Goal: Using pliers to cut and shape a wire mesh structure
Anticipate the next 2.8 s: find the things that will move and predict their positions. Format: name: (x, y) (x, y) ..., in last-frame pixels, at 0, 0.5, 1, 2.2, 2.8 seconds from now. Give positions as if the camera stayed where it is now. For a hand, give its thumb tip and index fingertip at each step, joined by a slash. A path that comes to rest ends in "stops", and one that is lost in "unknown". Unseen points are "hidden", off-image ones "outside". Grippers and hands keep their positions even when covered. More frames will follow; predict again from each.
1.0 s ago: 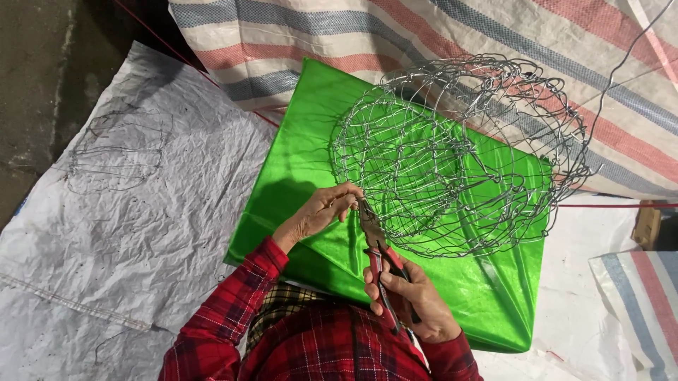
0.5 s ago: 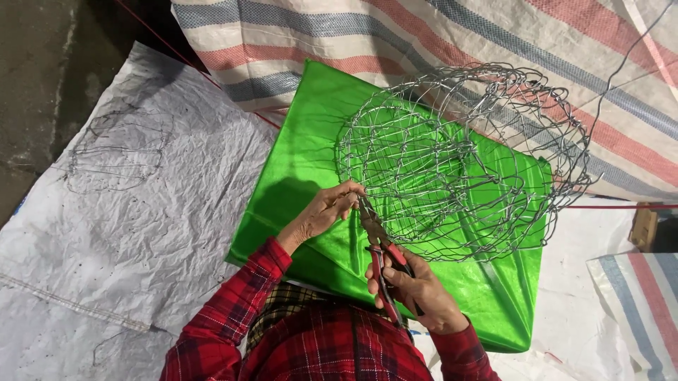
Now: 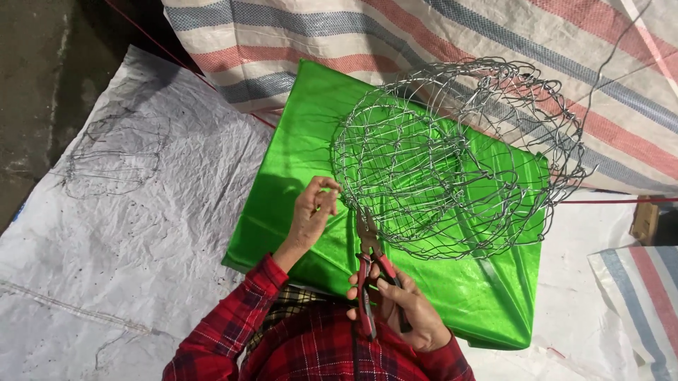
red-handled pliers: (373, 261) (357, 260) (353, 257) (359, 265) (310, 248)
left hand: (336, 192)/(338, 190) (323, 212)/(334, 212) (339, 191)/(350, 193) (330, 244)/(341, 255) (319, 262)/(327, 260)
right hand: (377, 282)/(368, 273) (360, 275)/(349, 255) (354, 271)/(343, 258) (356, 285)/(356, 281) (421, 285)/(426, 277)

